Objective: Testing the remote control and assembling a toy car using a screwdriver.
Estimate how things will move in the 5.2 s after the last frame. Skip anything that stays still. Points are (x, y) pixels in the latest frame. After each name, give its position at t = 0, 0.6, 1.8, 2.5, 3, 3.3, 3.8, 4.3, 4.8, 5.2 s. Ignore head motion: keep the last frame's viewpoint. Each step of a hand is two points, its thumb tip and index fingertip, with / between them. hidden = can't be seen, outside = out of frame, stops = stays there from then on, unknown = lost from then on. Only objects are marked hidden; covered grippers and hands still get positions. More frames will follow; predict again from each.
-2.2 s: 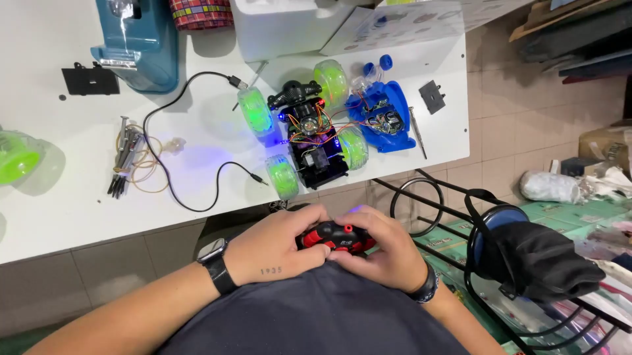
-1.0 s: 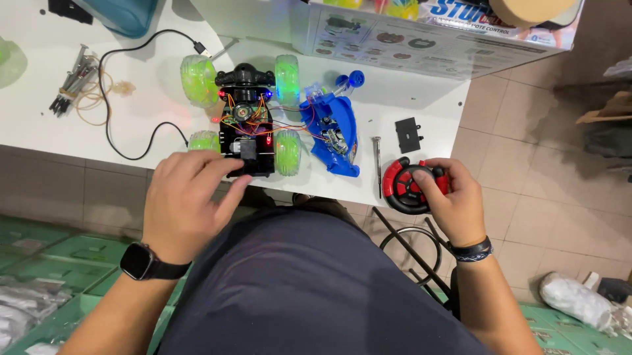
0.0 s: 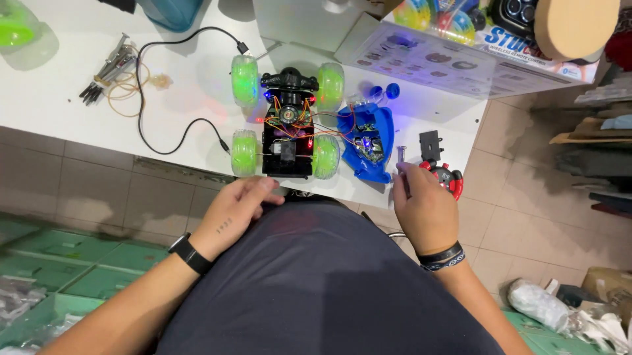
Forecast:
small metal screwdriver: (402, 163) (400, 157) (397, 173) (317, 121) (310, 129) (301, 129) (300, 130) (294, 121) (289, 124) (286, 127)
black toy car chassis with green wheels: (288, 123) (285, 113) (270, 116) (281, 115) (283, 117) (285, 118) (287, 120) (286, 118) stops
left hand: (270, 180)/(279, 188) (264, 143)/(283, 152) (273, 148)/(281, 158) (279, 145)/(287, 153) (279, 144)/(281, 159) (281, 145)/(287, 162) (278, 138)/(281, 160) (280, 150)/(276, 166) (280, 140)/(279, 158) (281, 147)/(282, 159)
right hand: (399, 178)/(401, 168) (396, 173)/(403, 161) (402, 185)/(401, 177) (311, 125)/(318, 116) (294, 127)/(298, 122) (286, 127)/(291, 124) (287, 128)/(278, 127) (287, 126)/(263, 102) (275, 130)/(256, 120) (285, 133)/(257, 126)

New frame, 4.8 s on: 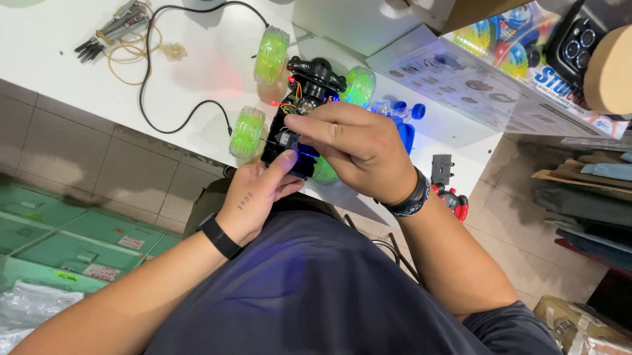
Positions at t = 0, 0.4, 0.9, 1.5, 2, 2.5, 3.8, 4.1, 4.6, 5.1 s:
red and black remote control: (453, 203) (453, 203) (453, 203) (453, 203) (453, 203) (453, 203) (445, 211) (441, 208) stops
small metal screwdriver: (315, 127) (311, 129) (306, 133) (304, 121) (363, 138) (360, 216) (388, 197) stops
left hand: (299, 141)/(289, 156) (298, 148)/(291, 158) (291, 149)/(278, 158) (292, 147)/(287, 156) (291, 149)/(299, 149) (293, 143)/(296, 151) (292, 140)/(290, 145) (291, 143)/(286, 146) (289, 139)/(294, 142) (290, 141)/(286, 161)
right hand: (303, 133)/(287, 119) (312, 138)/(286, 126) (298, 133)/(297, 129) (297, 123)/(310, 124) (343, 148)/(357, 141) (365, 222)/(366, 212) (415, 210)/(444, 202) (413, 207)/(438, 200) stops

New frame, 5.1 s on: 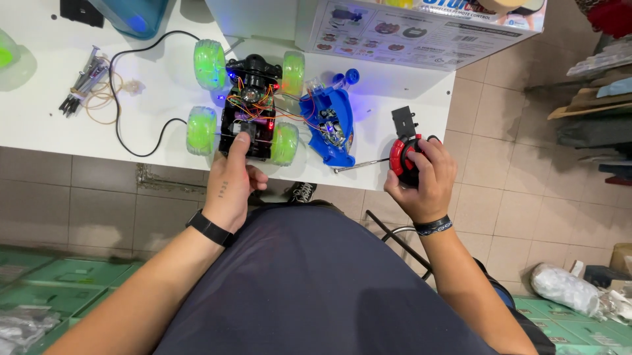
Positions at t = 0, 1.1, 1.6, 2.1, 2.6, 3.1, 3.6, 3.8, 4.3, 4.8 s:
left hand: (246, 134)/(254, 155) (243, 127)/(256, 143) (244, 126)/(256, 142) (241, 130)/(249, 154) (242, 129)/(256, 152) (247, 132)/(259, 152) (254, 130)/(264, 148) stops

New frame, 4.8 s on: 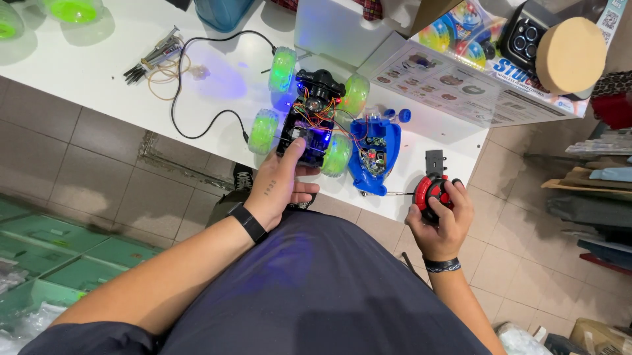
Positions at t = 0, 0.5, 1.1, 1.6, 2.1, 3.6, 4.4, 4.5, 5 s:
left hand: (302, 140)/(302, 154) (305, 140)/(289, 152) (302, 136)/(294, 152) stops

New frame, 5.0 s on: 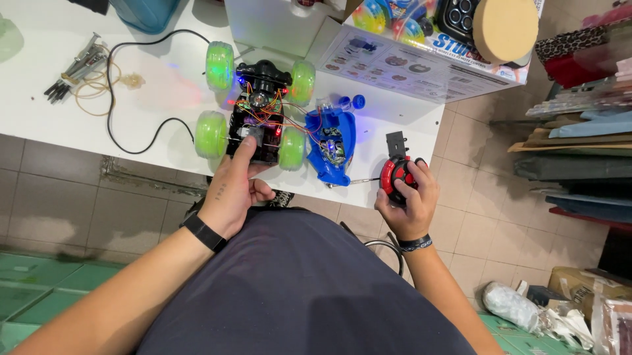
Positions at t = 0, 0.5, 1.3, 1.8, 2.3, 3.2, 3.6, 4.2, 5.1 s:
left hand: (253, 134)/(252, 157) (253, 135)/(250, 155) (253, 154)/(252, 159) (252, 164)/(259, 152) (252, 163)/(262, 175) (242, 156)/(253, 162) (244, 156)/(262, 157) (244, 156)/(261, 158) (244, 154)/(255, 157)

